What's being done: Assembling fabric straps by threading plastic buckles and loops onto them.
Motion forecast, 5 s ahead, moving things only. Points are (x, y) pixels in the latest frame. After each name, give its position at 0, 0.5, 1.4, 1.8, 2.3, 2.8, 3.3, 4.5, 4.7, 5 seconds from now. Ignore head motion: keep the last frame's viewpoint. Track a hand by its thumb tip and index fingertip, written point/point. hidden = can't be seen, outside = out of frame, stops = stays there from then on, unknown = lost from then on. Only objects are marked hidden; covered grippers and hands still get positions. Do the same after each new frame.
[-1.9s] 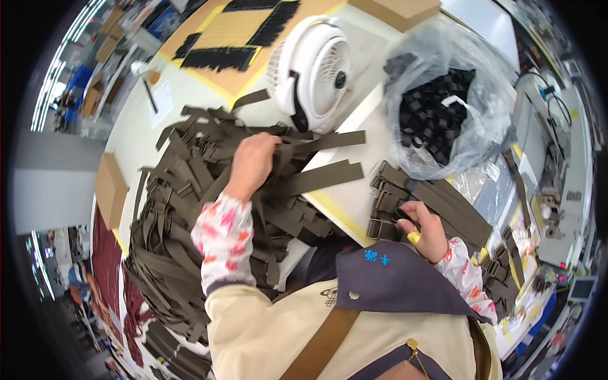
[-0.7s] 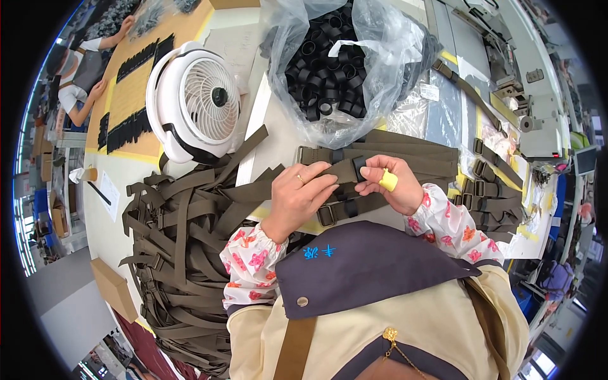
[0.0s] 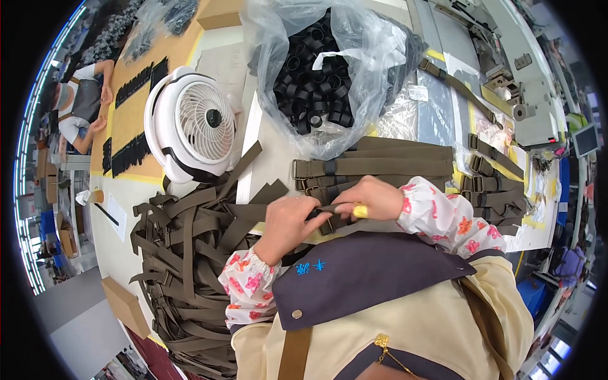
olive webbing strap with buckle: (261, 213) (376, 168) stops
black loop: (314, 210) (360, 172) stops
olive webbing strap with buckle: (226, 184) (226, 184) (226, 184) (226, 184) (225, 198) (241, 194) (278, 204) (277, 214) (278, 211) (361, 192)
black loop: hidden hidden (303, 166) (322, 199) (334, 191) (359, 213) (372, 211) (367, 207) (343, 215) (331, 200)
left hand: (325, 215)/(315, 204) (332, 196)/(345, 179) (300, 184)/(297, 175) (317, 209)/(312, 204) (256, 167)/(252, 162) (341, 208)/(342, 200) (345, 217)/(338, 207) (349, 220)/(348, 214) (360, 219)/(352, 206) (328, 198)/(320, 194)
right hand: (343, 208)/(341, 207) (453, 162)/(439, 140) (311, 177)/(315, 172) (323, 207)/(323, 193) (336, 196)/(330, 189) (366, 222)/(355, 207) (376, 214)/(370, 203) (368, 207)/(368, 210) (352, 221)/(358, 229) (406, 182)/(403, 174)

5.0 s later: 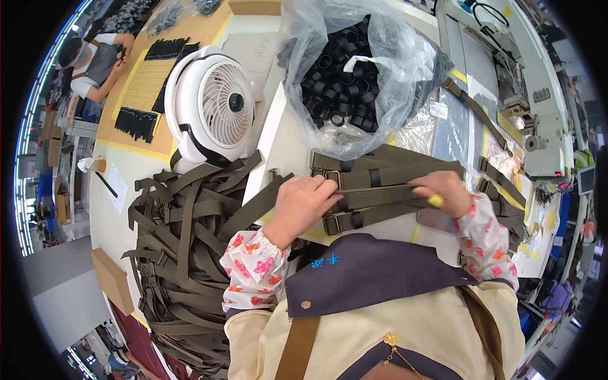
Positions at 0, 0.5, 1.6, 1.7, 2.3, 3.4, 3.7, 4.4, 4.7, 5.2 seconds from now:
olive webbing strap with buckle: (371, 198) (383, 176) hidden hidden hidden hidden hidden hidden hidden hidden
olive webbing strap with buckle: hidden hidden (179, 243) (179, 243) (180, 237) (247, 222) (267, 223) (286, 219) (286, 215) (396, 169)
black loop: hidden hidden (355, 222) (352, 217) (348, 205) (366, 202) (372, 201) (378, 209) (353, 219) hidden
left hand: (339, 199)/(332, 193) (361, 196)/(369, 174) (346, 216)/(342, 210) (347, 216)/(343, 208) (177, 272)/(168, 262) (318, 219)/(321, 203) (340, 204)/(343, 193) (352, 225)/(353, 220) (372, 224)/(359, 206) (363, 187)/(368, 164)
right hand: (416, 193)/(414, 185) (403, 150)/(398, 136) (352, 217)/(352, 209) (350, 217)/(350, 210) (346, 218)/(340, 204) (325, 243)/(323, 228) (377, 207)/(371, 193) (379, 209)/(384, 216) (356, 226)/(363, 235) (477, 172)/(466, 155)

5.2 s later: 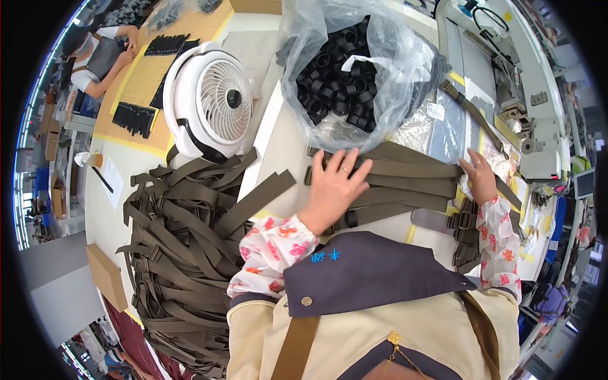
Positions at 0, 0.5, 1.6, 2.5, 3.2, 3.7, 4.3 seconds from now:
olive webbing strap with buckle: hidden hidden (236, 216) (224, 225) (244, 220) (257, 214) (389, 177)
black loop: hidden (366, 73) (326, 186) (337, 198) (352, 199) (340, 204) hidden
left hand: (361, 185)/(366, 163) (357, 198)/(361, 175) (324, 201)/(325, 196) (229, 247)/(228, 236) (323, 222)/(322, 208) (326, 217)/(329, 212) (304, 196)/(305, 189)
right hand: (474, 175)/(464, 158) (352, 96)/(363, 90) (333, 184)/(326, 203) (341, 200)/(335, 199) (352, 203)/(349, 204) (340, 204)/(340, 213) (451, 174)/(448, 163)

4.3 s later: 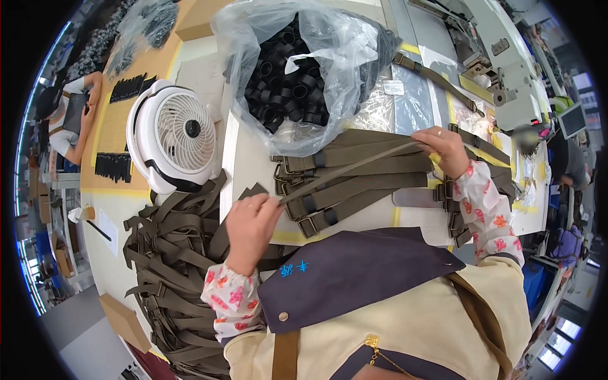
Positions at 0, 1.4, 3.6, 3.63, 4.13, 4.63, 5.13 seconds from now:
black loop: hidden hidden (326, 194) (323, 193) (310, 223) (307, 219) (321, 204)
left hand: (276, 207)/(274, 200) (297, 87)/(295, 77) (306, 213)/(301, 213) (302, 216)/(296, 213) (285, 239)/(275, 229) (297, 235)/(283, 229) (226, 275)/(222, 261)
right hand: (422, 146)/(416, 136) (488, 180)/(429, 211) (313, 210)/(312, 203) (310, 211)/(310, 204) (302, 220)/(304, 219) (300, 230)/(303, 223) (315, 214)/(309, 206)

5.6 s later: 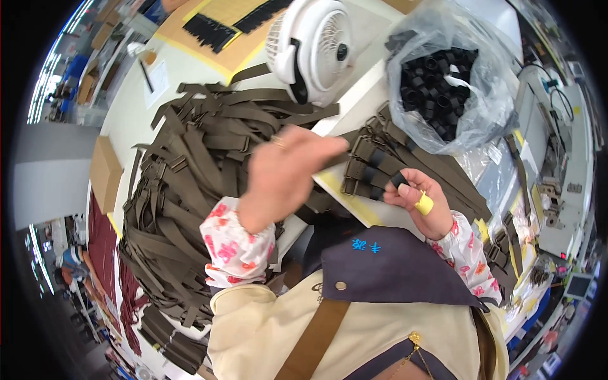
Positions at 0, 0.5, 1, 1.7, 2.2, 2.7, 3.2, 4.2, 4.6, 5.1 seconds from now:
olive webbing strap with buckle: (261, 147) (308, 175) (306, 176) (307, 181) (421, 191) (421, 188) hidden hidden hidden hidden
black loop: (399, 180) (396, 180) (391, 188) (372, 195) (387, 189) (402, 184) hidden hidden hidden hidden
olive webbing strap with buckle: hidden hidden hidden hidden hidden hidden (253, 108) (481, 185) stops
olive webbing strap with buckle: hidden hidden hidden hidden hidden hidden hidden (292, 157) (309, 164) (315, 158)
black loop: hidden hidden hidden hidden hidden hidden hidden (421, 172) (412, 177) (401, 182)
left hand: (311, 149)/(325, 139) (385, 192)/(387, 184) (375, 194)/(387, 187) (381, 199)/(381, 187) (389, 180)/(403, 168) (265, 147)/(260, 142) (251, 121)/(259, 109) (338, 182)/(348, 151) (370, 188)/(377, 176) (383, 183)/(390, 172)
right hand: (401, 189)/(392, 178) (404, 185)/(402, 182) (404, 188)/(399, 189) (398, 201)/(395, 198) (500, 204)/(498, 184) (423, 110)/(429, 102) (412, 97)/(411, 89) (424, 176)/(423, 156) (414, 186)/(414, 162) (402, 184)/(400, 169)

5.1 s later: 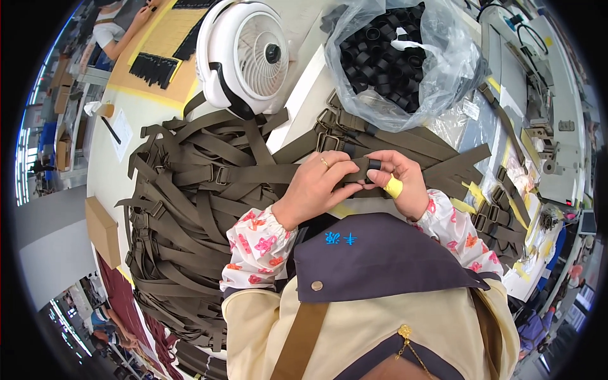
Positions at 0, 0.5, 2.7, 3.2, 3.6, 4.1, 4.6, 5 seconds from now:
olive webbing strap with buckle: (271, 174) (258, 170) (404, 163) (395, 162) (395, 162) (395, 162) hidden hidden
olive webbing strap with buckle: (257, 142) (257, 142) (257, 142) (257, 142) (251, 145) (272, 154) (296, 163) (398, 160)
black loop: hidden hidden hidden hidden hidden (387, 86) (413, 172) (406, 168)
left hand: (350, 178)/(352, 166) (325, 165)/(331, 158) (384, 183)/(401, 171) (267, 178)/(280, 162) (270, 179)/(283, 164) (206, 188)/(200, 160) (394, 193)/(390, 175) (365, 164)/(379, 154)
right hand: (370, 173)/(366, 157) (380, 172)/(375, 153) (440, 183)/(440, 155) (422, 134)/(422, 118) (377, 74)/(379, 62) (384, 90)/(393, 89) (423, 155)/(407, 153) (416, 167)/(407, 153)

